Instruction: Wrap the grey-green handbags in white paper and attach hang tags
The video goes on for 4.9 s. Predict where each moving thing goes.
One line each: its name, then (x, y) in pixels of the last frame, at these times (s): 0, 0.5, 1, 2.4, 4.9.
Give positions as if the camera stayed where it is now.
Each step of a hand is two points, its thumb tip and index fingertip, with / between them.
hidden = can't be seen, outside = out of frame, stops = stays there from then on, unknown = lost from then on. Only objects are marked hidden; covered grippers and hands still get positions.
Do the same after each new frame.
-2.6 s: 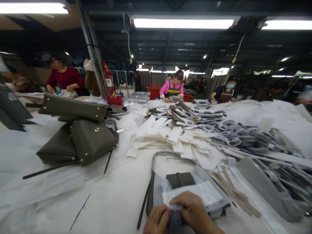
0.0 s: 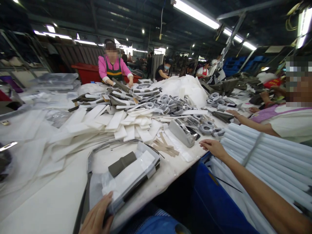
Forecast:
grey-green handbag wrapped in white paper: (124, 177) (111, 182) (116, 185) (120, 181) hidden
right hand: (197, 142)/(198, 145) (121, 198)/(126, 196) (112, 196)/(114, 191) (102, 173)/(103, 171) (166, 138)/(164, 138)

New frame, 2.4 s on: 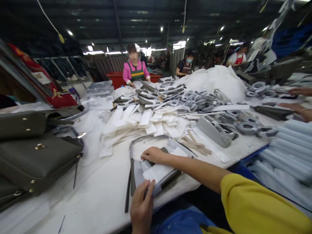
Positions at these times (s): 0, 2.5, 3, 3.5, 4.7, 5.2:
grey-green handbag wrapped in white paper: (156, 170) hidden hidden hidden (171, 174) (169, 173)
coiled strap in white wrapping: hidden hidden (236, 118) (224, 124) (154, 149) (151, 142)
right hand: (141, 162)/(141, 160) (197, 136)/(194, 136) (226, 114)/(229, 114) (226, 127)/(222, 126) (181, 147)/(177, 147) (189, 141)/(186, 140)

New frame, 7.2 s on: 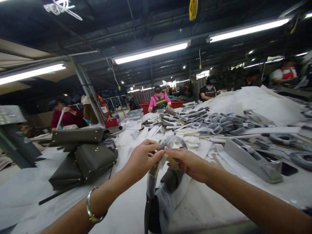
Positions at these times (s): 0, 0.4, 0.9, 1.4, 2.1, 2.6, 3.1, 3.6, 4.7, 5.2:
grey-green handbag wrapped in white paper: (167, 189) (167, 192) (167, 197) (171, 195) (175, 191) (173, 196) (179, 185) (174, 199) (179, 178) (180, 177)
coiled strap in white wrapping: (163, 152) (162, 153) hidden hidden hidden hidden hidden hidden (162, 162) (163, 159)
brown and white paper strip: (169, 159) (167, 156) (161, 155) (163, 155) (161, 152) (163, 153) (165, 154) (165, 155) (160, 157) (159, 155)
left hand: (164, 151)/(164, 150) (164, 148)/(150, 135) (165, 151)/(159, 153) (164, 151)/(160, 153) (162, 154)/(160, 156) (160, 157)/(161, 156) (165, 164)/(165, 154) (165, 170)/(168, 157) (160, 157)/(155, 150) (159, 155)/(155, 148)
right hand: (164, 147)/(161, 155) (164, 148)/(161, 152) (167, 159)/(162, 152) (167, 155)/(164, 157) (166, 154)/(172, 161) (167, 155)/(169, 160) (166, 156)/(169, 160) (170, 157)/(167, 160) (256, 149)/(258, 153) (276, 150)/(272, 153)

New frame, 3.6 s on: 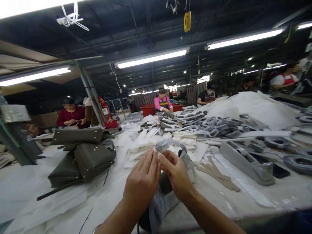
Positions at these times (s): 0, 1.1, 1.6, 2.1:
grey-green handbag wrapped in white paper: (163, 192) (171, 175) (172, 174) (169, 175)
left hand: (156, 166)/(160, 154) (154, 155)/(150, 149) (153, 153)/(150, 148) (156, 152)/(153, 147)
right hand: (161, 154)/(159, 156) (247, 151)/(250, 155) (266, 152)/(263, 156) (270, 172)/(272, 179)

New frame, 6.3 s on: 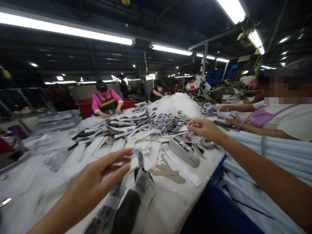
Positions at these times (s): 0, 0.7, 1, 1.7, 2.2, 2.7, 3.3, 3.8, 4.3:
grey-green handbag wrapped in white paper: (129, 207) (129, 207) (129, 207) (129, 207) (129, 207) (129, 207) outside outside outside
brown hang tag with string: (191, 124) (153, 152) (159, 151) (175, 157) (175, 165) (161, 199) outside outside outside
left hand: (134, 169)/(132, 154) (164, 126)/(162, 130) (165, 126)/(166, 131) (169, 159)/(170, 156) (164, 132)/(158, 139) (156, 161)/(159, 147) outside outside outside
right hand: (187, 127)/(188, 129) (158, 160)/(154, 138) (155, 157)/(156, 136) (173, 159)/(178, 142) (170, 166)/(165, 157) (160, 173)/(154, 172) outside outside outside

